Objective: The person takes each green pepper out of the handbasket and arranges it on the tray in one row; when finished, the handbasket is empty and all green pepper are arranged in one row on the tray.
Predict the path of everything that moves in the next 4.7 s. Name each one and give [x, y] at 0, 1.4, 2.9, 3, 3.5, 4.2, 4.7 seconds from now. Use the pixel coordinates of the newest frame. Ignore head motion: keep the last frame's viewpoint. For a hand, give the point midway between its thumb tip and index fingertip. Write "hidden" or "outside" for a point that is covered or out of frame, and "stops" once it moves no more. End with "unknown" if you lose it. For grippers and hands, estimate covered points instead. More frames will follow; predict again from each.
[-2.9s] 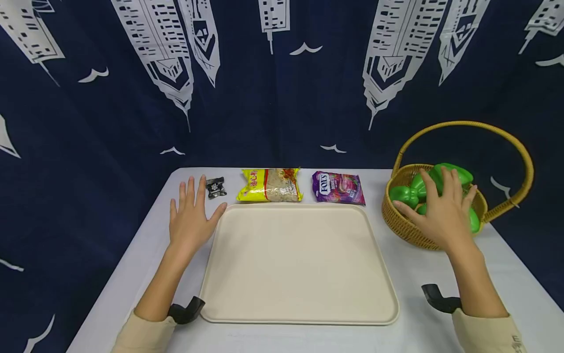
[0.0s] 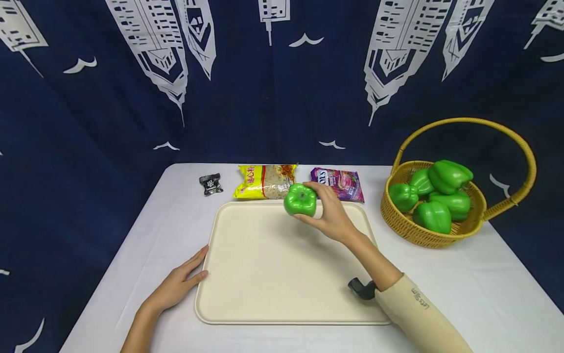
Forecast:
green bell pepper: [300, 200] [215, 222] stops
green bell pepper: [403, 197] [403, 197] [403, 197] [403, 197] [405, 195] [412, 193] [413, 190]
right hand: [306, 201] [219, 218] [398, 181] [405, 183] [406, 191] [420, 190] [427, 193]

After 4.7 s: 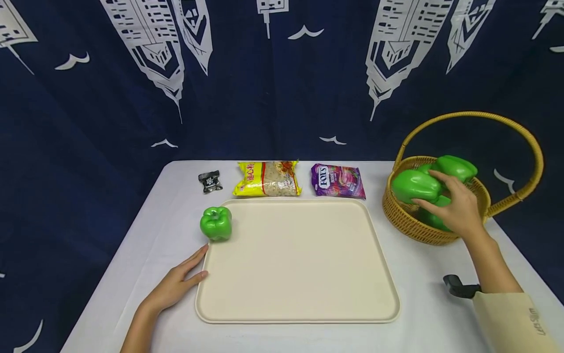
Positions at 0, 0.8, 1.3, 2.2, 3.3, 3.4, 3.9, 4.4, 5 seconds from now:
green bell pepper: [416, 186] [398, 190] [394, 192] [387, 197] [369, 198] [367, 198] [354, 196] [321, 199] [273, 218]
right hand: [430, 189] [410, 189] [405, 194] [400, 198] [379, 200] [377, 200] [365, 199] [330, 200] [279, 214]

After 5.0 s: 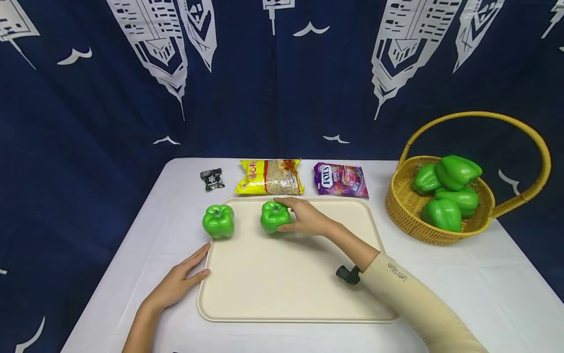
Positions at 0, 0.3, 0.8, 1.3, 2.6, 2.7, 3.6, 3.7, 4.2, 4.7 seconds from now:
green bell pepper: [276, 217] [260, 216] [248, 219] stops
green bell pepper: [442, 215] [442, 215] [442, 215] [442, 215] [442, 215] [442, 215] [442, 212] [442, 212] [443, 206] [433, 194]
right hand: [282, 213] [267, 212] [256, 213] [255, 213] [444, 194] [449, 196] [444, 204] [444, 204] [450, 198] [442, 188]

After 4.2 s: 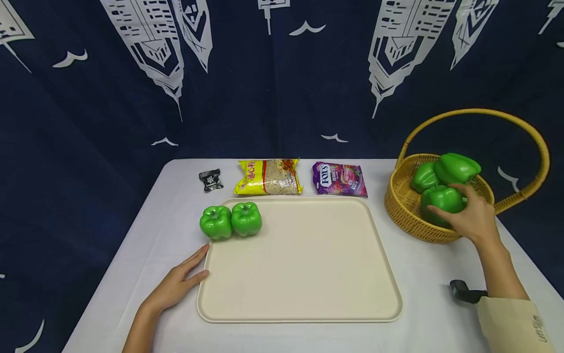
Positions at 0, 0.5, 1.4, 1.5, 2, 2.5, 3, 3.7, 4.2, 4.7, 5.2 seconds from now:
green bell pepper: [441, 204] [431, 192] [388, 192] [381, 192] [342, 197] [302, 209] [277, 216] stops
right hand: [449, 196] [441, 186] [397, 192] [388, 193] [350, 196] [307, 208] [281, 211] [278, 211] [300, 209] [376, 189] [463, 158]

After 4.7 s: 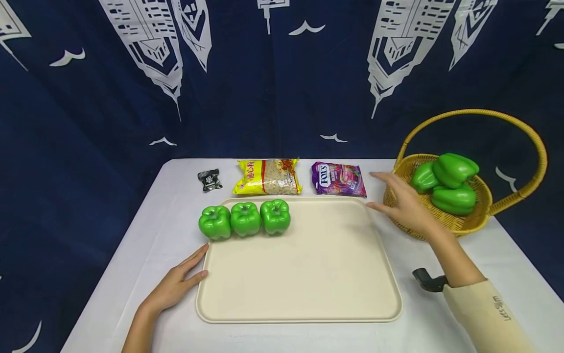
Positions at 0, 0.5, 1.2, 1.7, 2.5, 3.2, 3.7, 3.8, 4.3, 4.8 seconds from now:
green bell pepper: [455, 170] [455, 170] [452, 171] [444, 171] [393, 188] [326, 204] [312, 216] [309, 216] stops
right hand: [375, 189] [462, 158] [462, 166] [453, 172] [398, 187] [331, 204] [318, 213] [315, 212] [309, 212] [309, 213]

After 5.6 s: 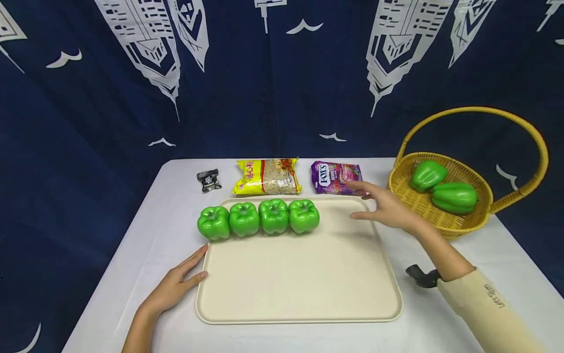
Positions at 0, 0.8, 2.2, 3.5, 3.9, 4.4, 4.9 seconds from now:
green bell pepper: [455, 198] [452, 196] [442, 195] [365, 201] [341, 215] [335, 221] [335, 221]
right hand: [354, 200] [453, 187] [449, 194] [367, 201] [345, 213] [338, 219] [337, 219]

